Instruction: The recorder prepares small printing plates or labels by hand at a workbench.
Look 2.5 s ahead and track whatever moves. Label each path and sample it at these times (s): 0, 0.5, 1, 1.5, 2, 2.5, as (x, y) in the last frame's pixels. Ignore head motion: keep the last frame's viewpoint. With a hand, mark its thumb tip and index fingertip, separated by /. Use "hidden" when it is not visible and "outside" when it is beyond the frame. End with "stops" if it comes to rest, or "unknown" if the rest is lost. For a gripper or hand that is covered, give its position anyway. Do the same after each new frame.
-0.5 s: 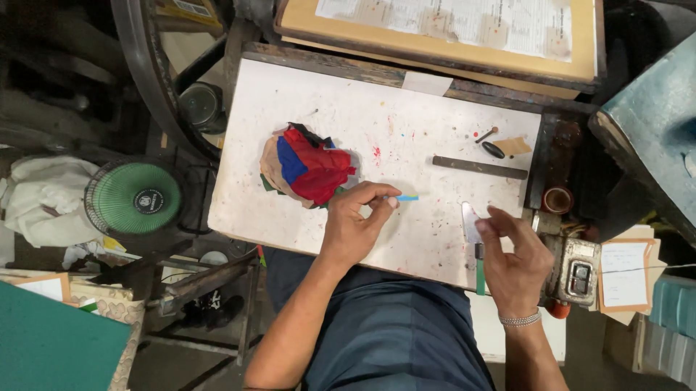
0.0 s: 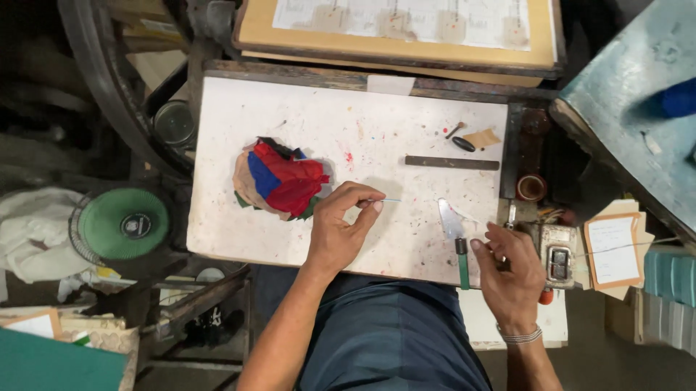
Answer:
small blue strip: (389, 200) (321, 192) (303, 205) (322, 206) (423, 216) (429, 215)
green-handled knife: (459, 242) (459, 242) (459, 242) (459, 242) (469, 243) (477, 236)
left hand: (380, 203)/(380, 196) (308, 197)/(306, 189) (292, 209)/(291, 202) (310, 211)/(309, 204) (418, 206)/(420, 202) (428, 206)/(425, 195)
right hand: (470, 244)/(489, 224) (345, 207)/(347, 186) (310, 190)/(320, 184) (322, 220)/(322, 192) (454, 253)/(479, 229) (457, 245)/(463, 246)

